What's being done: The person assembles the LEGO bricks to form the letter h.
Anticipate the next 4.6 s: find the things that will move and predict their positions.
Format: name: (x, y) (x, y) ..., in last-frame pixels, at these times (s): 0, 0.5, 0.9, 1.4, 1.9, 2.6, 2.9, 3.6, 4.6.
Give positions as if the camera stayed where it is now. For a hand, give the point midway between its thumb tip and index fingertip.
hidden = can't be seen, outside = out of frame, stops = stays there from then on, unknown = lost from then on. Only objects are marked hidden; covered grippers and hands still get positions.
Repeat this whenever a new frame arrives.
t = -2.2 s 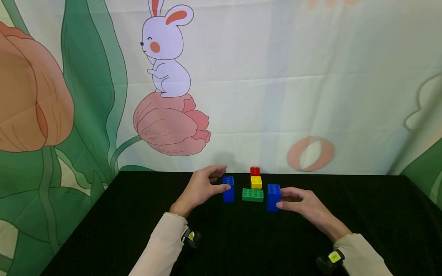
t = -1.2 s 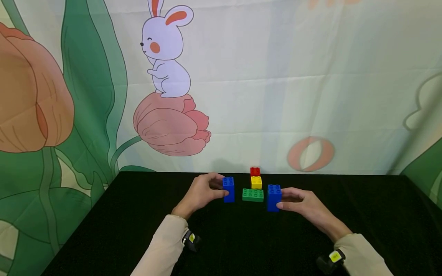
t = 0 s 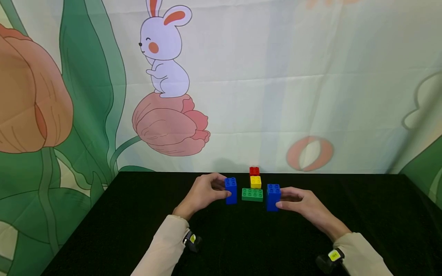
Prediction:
tall blue LEGO brick: (231, 191) (236, 192) (239, 193) (243, 197) (250, 198) (255, 197) stops
left hand: (229, 184) (234, 185) (236, 186) (240, 188) (247, 190) (250, 190) (252, 189) (253, 189) (249, 186)

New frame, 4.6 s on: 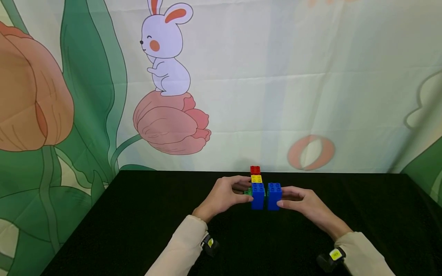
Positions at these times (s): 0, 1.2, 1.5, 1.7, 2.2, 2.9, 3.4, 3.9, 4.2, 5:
flat green LEGO brick: (249, 192) (249, 192) (249, 192) (248, 193) (248, 193) (248, 192) (249, 188) (250, 180) (252, 177) (261, 178)
left hand: (250, 185) (242, 185) (243, 187) (243, 187) (244, 188) (243, 186) (242, 183) (240, 175) (240, 173) (247, 174)

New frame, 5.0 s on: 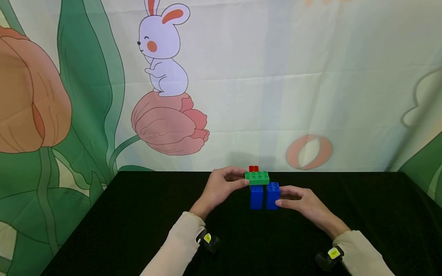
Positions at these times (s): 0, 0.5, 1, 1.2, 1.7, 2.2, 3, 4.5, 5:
left hand: (245, 174) (249, 176) (250, 177) (251, 178) stops
right hand: (272, 190) (272, 190) (272, 190) (272, 190) (272, 190) (272, 190) (272, 190) (271, 173) (269, 177)

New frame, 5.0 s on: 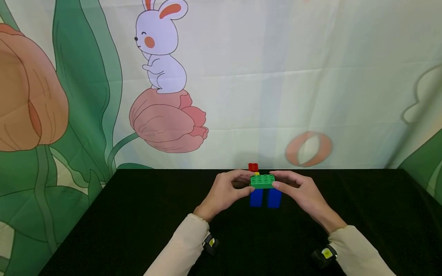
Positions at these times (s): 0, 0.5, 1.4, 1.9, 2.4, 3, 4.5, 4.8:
left hand: (252, 178) (252, 178) (252, 179) (252, 178) (252, 178) (252, 177) (246, 169) (247, 171)

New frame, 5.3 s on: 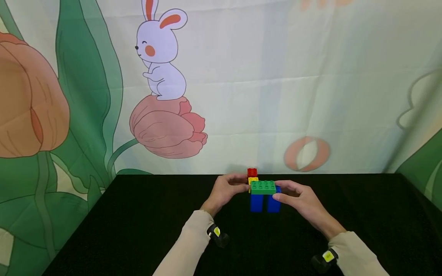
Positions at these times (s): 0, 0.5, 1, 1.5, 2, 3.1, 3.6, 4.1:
yellow LEGO brick: (253, 180) (253, 180) (253, 180) (252, 181) (250, 182) (248, 172) (250, 172) (254, 175)
left hand: (247, 178) (248, 179) (247, 180) (248, 179) (245, 178) (242, 167) (243, 167) (246, 169)

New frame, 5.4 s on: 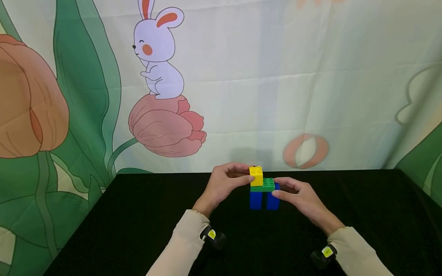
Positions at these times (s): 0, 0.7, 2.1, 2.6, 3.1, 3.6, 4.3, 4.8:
left hand: (249, 170) (250, 172) (251, 173) (250, 173) (250, 173) (242, 166) stops

